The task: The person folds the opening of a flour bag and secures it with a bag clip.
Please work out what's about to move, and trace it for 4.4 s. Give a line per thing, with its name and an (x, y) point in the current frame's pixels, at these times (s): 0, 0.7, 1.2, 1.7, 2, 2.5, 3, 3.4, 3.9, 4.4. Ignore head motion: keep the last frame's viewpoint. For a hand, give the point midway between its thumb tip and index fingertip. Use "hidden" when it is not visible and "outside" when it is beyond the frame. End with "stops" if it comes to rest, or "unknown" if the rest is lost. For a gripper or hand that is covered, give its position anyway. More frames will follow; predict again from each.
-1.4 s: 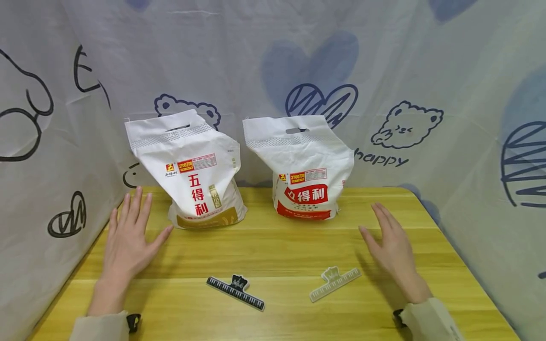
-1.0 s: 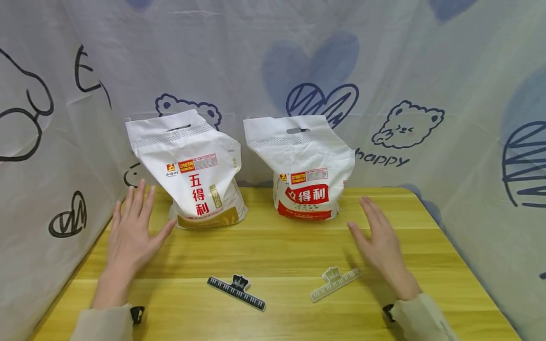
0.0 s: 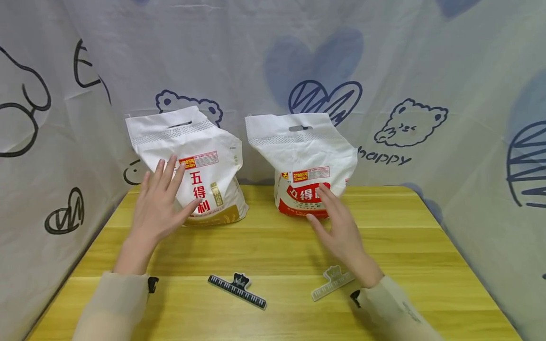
left hand: (194, 181) (208, 160) (215, 146) (219, 136) (223, 136) (220, 136) (218, 138) (217, 138) (215, 140) (208, 146)
right hand: (309, 201) (277, 195) (259, 181) (245, 163) (241, 156) (236, 148) (237, 144) (236, 147) (235, 149) (232, 155)

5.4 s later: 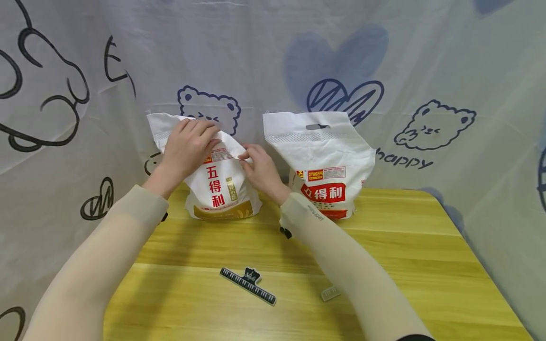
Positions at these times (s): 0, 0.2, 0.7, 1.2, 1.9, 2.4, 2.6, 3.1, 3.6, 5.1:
right hand: (241, 162) (240, 161) (242, 154) (246, 153) (248, 157) (249, 157) (251, 158) (250, 180) (251, 209) (250, 269)

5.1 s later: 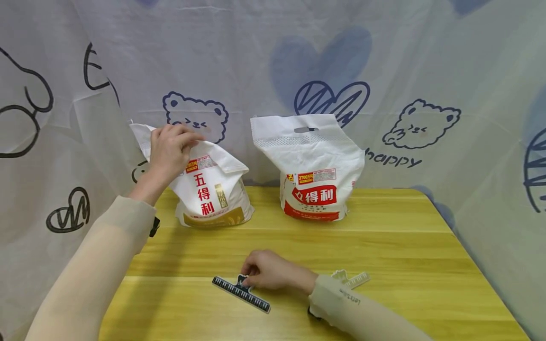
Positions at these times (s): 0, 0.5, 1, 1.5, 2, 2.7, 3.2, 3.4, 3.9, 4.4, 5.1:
black piano-key bag clip: (241, 292) (243, 291) (246, 288) (244, 274) (236, 248) (233, 206) (233, 185) (233, 177) (230, 162) (228, 150) (224, 144)
left hand: (201, 141) (201, 141) (201, 142) (201, 142) (200, 143) (197, 141) (192, 139) stops
right hand: (244, 275) (243, 275) (242, 272) (243, 261) (241, 240) (240, 202) (240, 182) (239, 175) (238, 162) (236, 148) (233, 141)

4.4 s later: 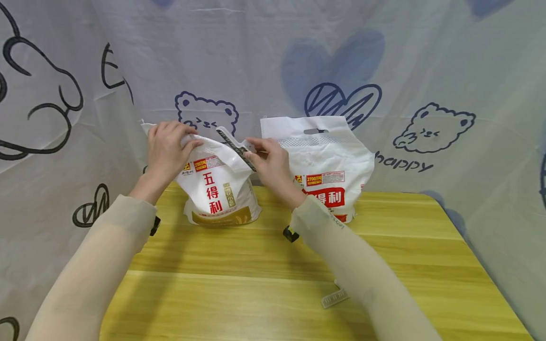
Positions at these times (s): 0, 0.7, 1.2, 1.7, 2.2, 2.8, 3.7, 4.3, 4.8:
black piano-key bag clip: (238, 150) (235, 144) (229, 146) (227, 151) (225, 154) stops
left hand: (201, 138) (200, 138) (199, 138) (199, 136) (199, 136) (200, 138) (202, 136) (203, 137) (212, 140)
right hand: (246, 148) (242, 141) (236, 143) (234, 148) (232, 150) (231, 151) (234, 146) (254, 147) (280, 154)

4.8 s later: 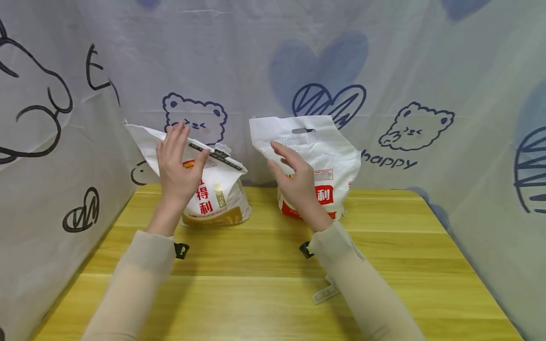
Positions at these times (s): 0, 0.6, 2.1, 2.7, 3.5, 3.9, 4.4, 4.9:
left hand: (201, 140) (233, 137) (309, 125) (318, 129) (313, 135) (308, 140) (305, 148) (309, 145)
right hand: (269, 153) (308, 159) (360, 157) (350, 156) (350, 162) (350, 165) (344, 171) (345, 168)

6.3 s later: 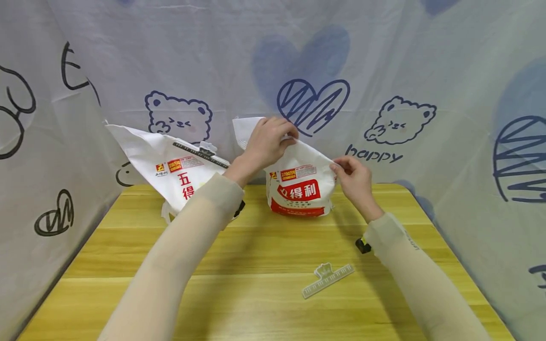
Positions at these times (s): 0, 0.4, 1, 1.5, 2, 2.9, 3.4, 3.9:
right hand: (328, 163) (329, 162) (334, 170) (326, 198) (318, 230) (313, 263) (315, 267) (317, 269)

